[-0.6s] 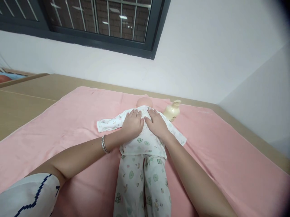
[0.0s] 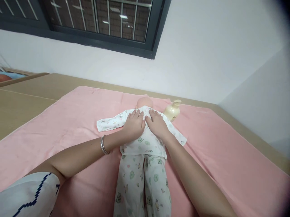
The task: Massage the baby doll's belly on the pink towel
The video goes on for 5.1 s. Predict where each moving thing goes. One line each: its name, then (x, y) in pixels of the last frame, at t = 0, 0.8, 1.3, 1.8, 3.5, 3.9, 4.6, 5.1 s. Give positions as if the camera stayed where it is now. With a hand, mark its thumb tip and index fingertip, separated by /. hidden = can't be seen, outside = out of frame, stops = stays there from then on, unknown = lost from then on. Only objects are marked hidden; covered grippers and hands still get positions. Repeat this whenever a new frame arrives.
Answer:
left hand: (143, 119)/(142, 112) (142, 116)/(141, 110) (138, 115)/(138, 111) (138, 115)/(139, 111) (141, 98)/(158, 104) unknown
right hand: (147, 116)/(148, 110) (146, 118)/(146, 112) (144, 116)/(144, 109) (145, 116)/(145, 108) (129, 129)/(135, 105) (134, 135)/(141, 102) (118, 158)/(123, 115) (137, 122)/(133, 111)

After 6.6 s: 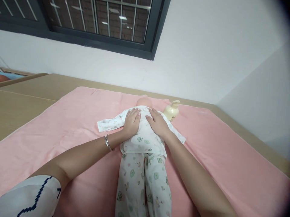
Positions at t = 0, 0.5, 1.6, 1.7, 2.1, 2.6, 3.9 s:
left hand: (139, 113)/(142, 110) (143, 117)/(141, 110) (144, 121)/(143, 113) (143, 119)/(143, 112) (142, 116)/(141, 110) (143, 118)/(141, 111) (142, 119)/(138, 122)
right hand: (146, 116)/(148, 109) (147, 115)/(150, 110) (147, 116)/(146, 110) (147, 116)/(147, 110) (146, 117)/(145, 110) (149, 116)/(147, 110) (150, 115)/(147, 119)

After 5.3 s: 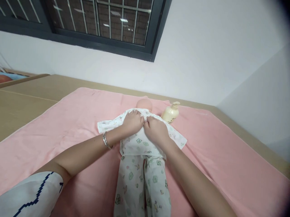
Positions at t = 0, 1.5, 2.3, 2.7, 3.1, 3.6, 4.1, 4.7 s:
left hand: (142, 116)/(140, 117) (143, 116)/(140, 117) (140, 114)/(142, 112) (139, 114)/(142, 112) (140, 114)/(142, 112) (158, 97)/(167, 100) (158, 96)/(167, 102) (143, 103)/(154, 109)
right hand: (147, 120)/(146, 121) (149, 116)/(148, 119) (146, 117)/(145, 110) (147, 117)/(149, 107) (146, 117)/(146, 110) (177, 108)/(179, 98) (172, 112)/(172, 104) (169, 112)/(174, 101)

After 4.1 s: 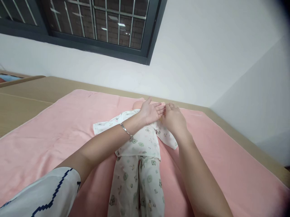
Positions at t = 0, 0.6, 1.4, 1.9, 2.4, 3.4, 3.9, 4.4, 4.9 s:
left hand: (152, 97)/(162, 103) (137, 104)/(148, 110) (134, 103)/(149, 106) unknown
right hand: (166, 112)/(166, 105) (163, 113)/(168, 103) (137, 119)/(139, 108) (141, 117)/(143, 103) (150, 116)/(145, 105) (161, 120)/(154, 103) (111, 178)/(130, 117) (156, 157)/(157, 115) (141, 121)/(139, 110)

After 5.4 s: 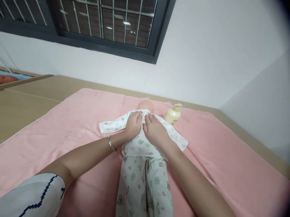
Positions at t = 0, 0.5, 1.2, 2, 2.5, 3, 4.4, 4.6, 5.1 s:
left hand: (140, 114)/(144, 113) (141, 114)/(144, 113) (144, 120)/(145, 114) (145, 119)/(145, 116) (144, 120)/(144, 121) (145, 118)/(143, 118) (145, 119)/(145, 117) stops
right hand: (145, 122)/(146, 114) (145, 122)/(146, 115) (148, 119)/(149, 113) stops

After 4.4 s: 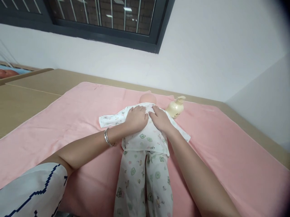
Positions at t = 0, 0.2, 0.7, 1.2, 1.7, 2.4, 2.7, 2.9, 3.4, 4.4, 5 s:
left hand: (146, 113)/(146, 111) (146, 110)/(146, 110) (147, 112)/(147, 109) (142, 110)/(144, 105) (142, 111)/(144, 105) (142, 112)/(146, 108) stops

